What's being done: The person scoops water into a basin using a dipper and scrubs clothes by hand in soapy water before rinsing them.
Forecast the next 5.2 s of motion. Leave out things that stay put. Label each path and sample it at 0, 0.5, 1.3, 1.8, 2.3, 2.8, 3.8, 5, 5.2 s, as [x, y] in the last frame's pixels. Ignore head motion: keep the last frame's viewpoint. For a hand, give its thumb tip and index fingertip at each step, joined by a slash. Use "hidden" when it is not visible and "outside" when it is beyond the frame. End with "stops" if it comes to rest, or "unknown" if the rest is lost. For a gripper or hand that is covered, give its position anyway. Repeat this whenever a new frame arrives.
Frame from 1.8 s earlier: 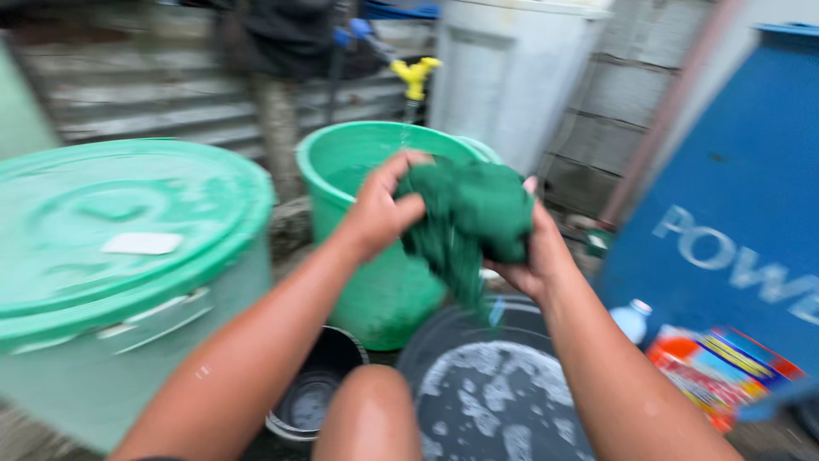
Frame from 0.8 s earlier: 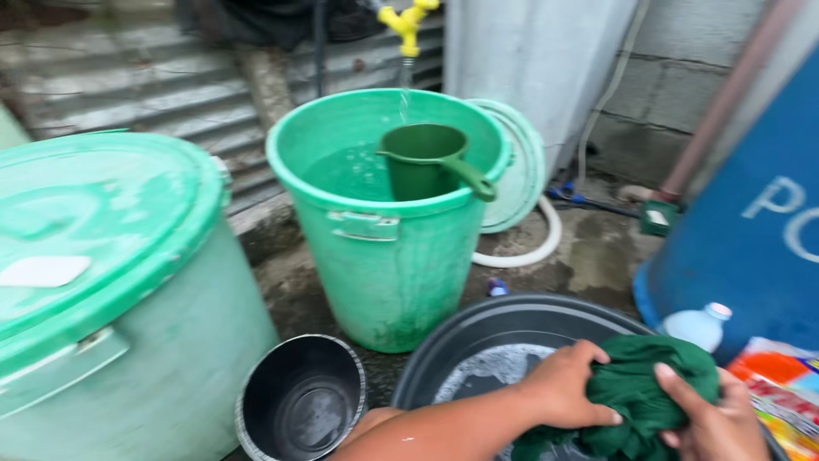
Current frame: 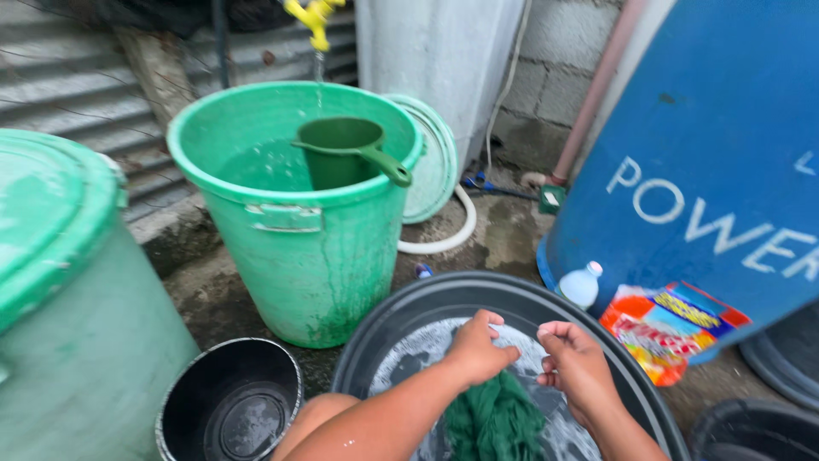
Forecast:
dark green plastic dipper: [340, 150] [352, 163] [313, 178] [202, 78] outside [28, 14] outside [348, 173] [348, 173]
large green bin lid: [32, 218] [32, 218] outside outside outside outside outside outside outside
left hand: [519, 355]/[495, 322] [308, 201]/[291, 171] [149, 240]/[141, 233] [112, 209]/[122, 212] [55, 164]/[63, 148] [78, 211]/[81, 176] outside [163, 191]/[144, 154] [285, 207]/[266, 175]
right hand: [540, 332]/[541, 332] [368, 165]/[388, 150] [341, 175]/[345, 175] [262, 95]/[274, 74] [52, 14]/outside [131, 31]/outside outside [185, 144]/[173, 97] [284, 177]/[274, 133]

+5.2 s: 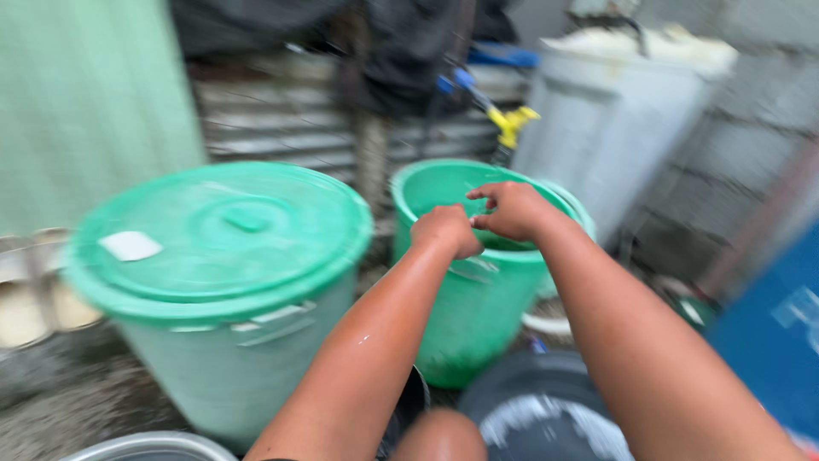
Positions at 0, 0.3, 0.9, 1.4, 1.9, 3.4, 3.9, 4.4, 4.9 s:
left hand: [469, 248]/[455, 222] [634, 381]/[610, 347] outside outside/[558, 454] outside outside/[536, 447] outside outside outside
right hand: [471, 226]/[467, 194] [632, 354]/[624, 321] outside outside outside outside outside outside outside

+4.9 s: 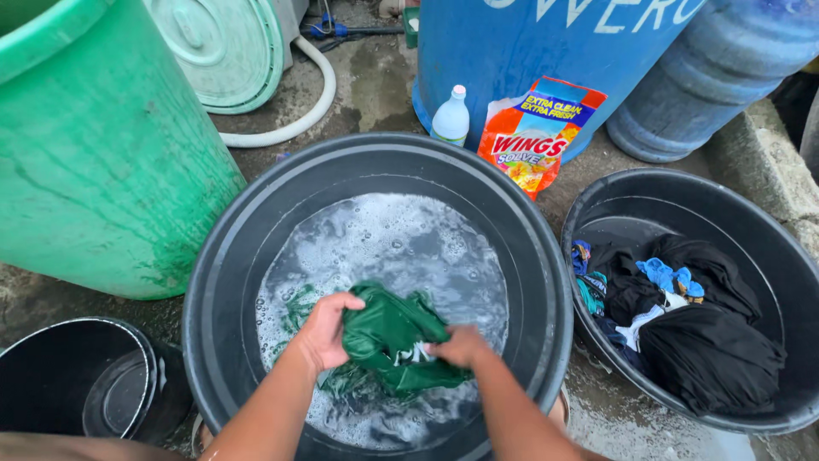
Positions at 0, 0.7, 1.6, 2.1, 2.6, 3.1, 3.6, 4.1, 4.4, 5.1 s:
dark green shirt: [390, 339] [389, 325] [385, 318] [381, 310] [376, 316] [362, 292] [387, 307] [378, 272] [387, 293] [349, 281]
left hand: [360, 301]/[379, 302] [328, 252]/[318, 246] [376, 255]/[379, 269] [350, 262]/[323, 271] [351, 275]/[367, 280] [330, 286]/[351, 302] [344, 266]/[339, 268] [344, 285]/[370, 295] [359, 294]/[369, 295] [329, 282]/[352, 276]
right hand: [429, 347]/[441, 330] [438, 301]/[448, 307] [373, 270]/[376, 269] [455, 293]/[479, 301] [386, 279]/[395, 280] [351, 304]/[358, 328] [436, 258]/[455, 270] [353, 293]/[353, 294] [403, 292]/[418, 303] [318, 319]/[322, 312]

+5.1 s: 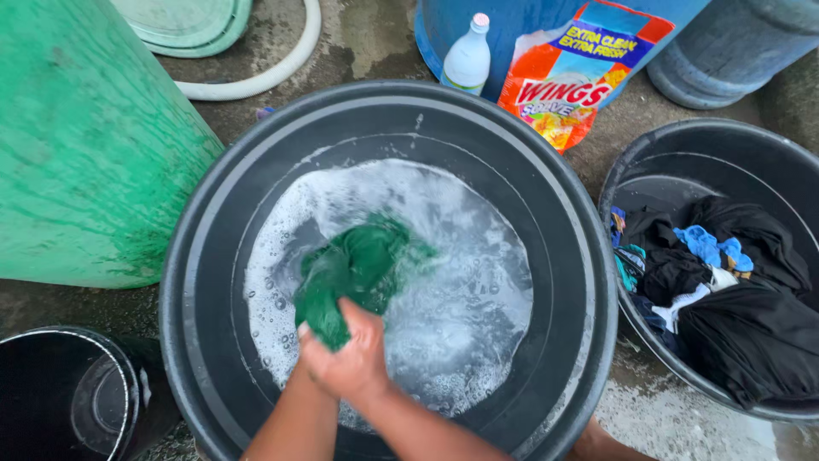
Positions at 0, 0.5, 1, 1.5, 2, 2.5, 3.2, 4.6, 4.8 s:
dark green shirt: [348, 275] [387, 264] [379, 291] [369, 274] [378, 312] [382, 315] [353, 296] [384, 282] [391, 305]
left hand: [324, 273]/[352, 264] [307, 196]/[284, 172] [324, 315]/[298, 289] [261, 210]/[251, 196] [336, 270]/[304, 261] [343, 260]/[341, 261] [349, 259]/[365, 260] [343, 297]/[324, 271] [363, 295]/[325, 266]
right hand: [311, 333]/[316, 322] [526, 223]/[526, 221] [443, 305]/[459, 294] [493, 222]/[498, 223] [414, 278]/[434, 255] [383, 239]/[396, 240] [344, 300]/[349, 306] [415, 246]/[426, 225] [408, 284]/[418, 261]

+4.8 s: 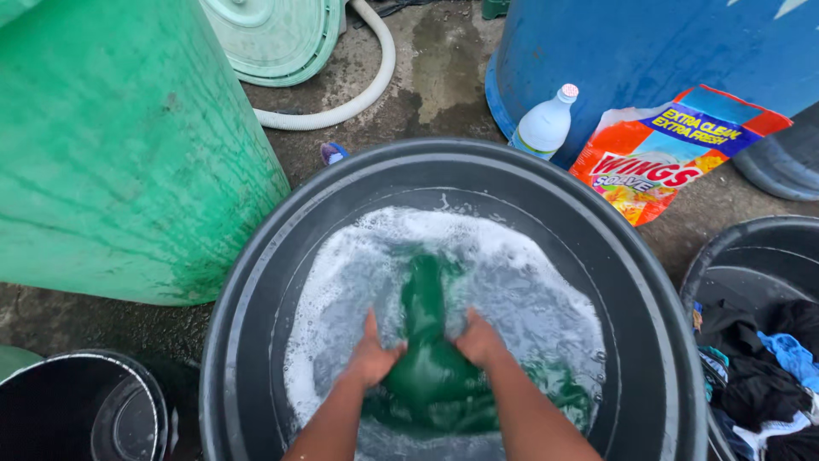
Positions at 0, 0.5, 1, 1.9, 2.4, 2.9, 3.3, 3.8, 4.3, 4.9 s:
dark green shirt: [429, 359] [444, 332] outside [429, 340] [444, 363] [437, 398] [428, 379] [426, 370] [424, 334] [433, 363]
left hand: [402, 345]/[365, 306] [417, 242]/[419, 231] unknown
right hand: [448, 337]/[460, 313] [474, 248]/[482, 244] unknown

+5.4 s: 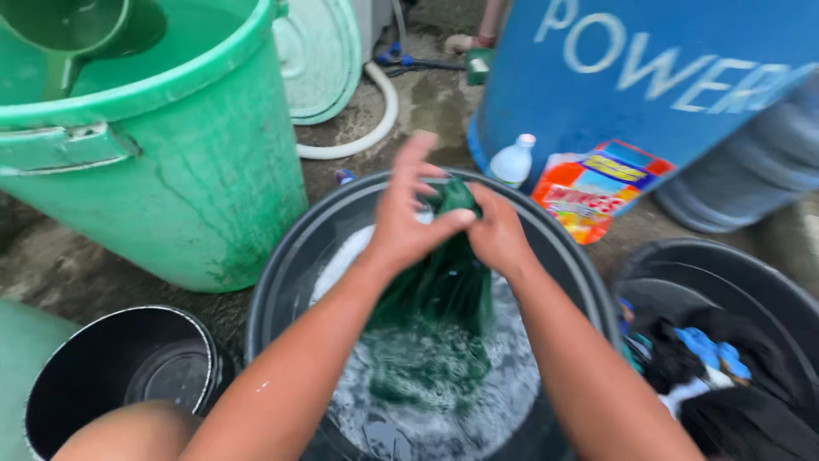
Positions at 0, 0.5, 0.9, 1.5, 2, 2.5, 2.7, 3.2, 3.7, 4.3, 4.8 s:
dark green shirt: [442, 288] [549, 171] [484, 233] [486, 247] [474, 239] [278, 350] [168, 458] [174, 433] outside outside hidden
left hand: [452, 229]/[420, 151] [442, 263]/[417, 226] [483, 195]/[477, 156] [413, 245]/[450, 234] [422, 187]/[454, 171] [210, 313]/[253, 305] [185, 382]/[215, 389] [182, 377]/[200, 382] outside outside [468, 228]/[468, 229]
right hand: [465, 215]/[454, 195] outside [502, 333]/[525, 238] [549, 222]/[541, 199] [572, 218]/[514, 215] [322, 332]/[326, 319] outside [145, 459]/[163, 426] outside outside [485, 233]/[479, 232]

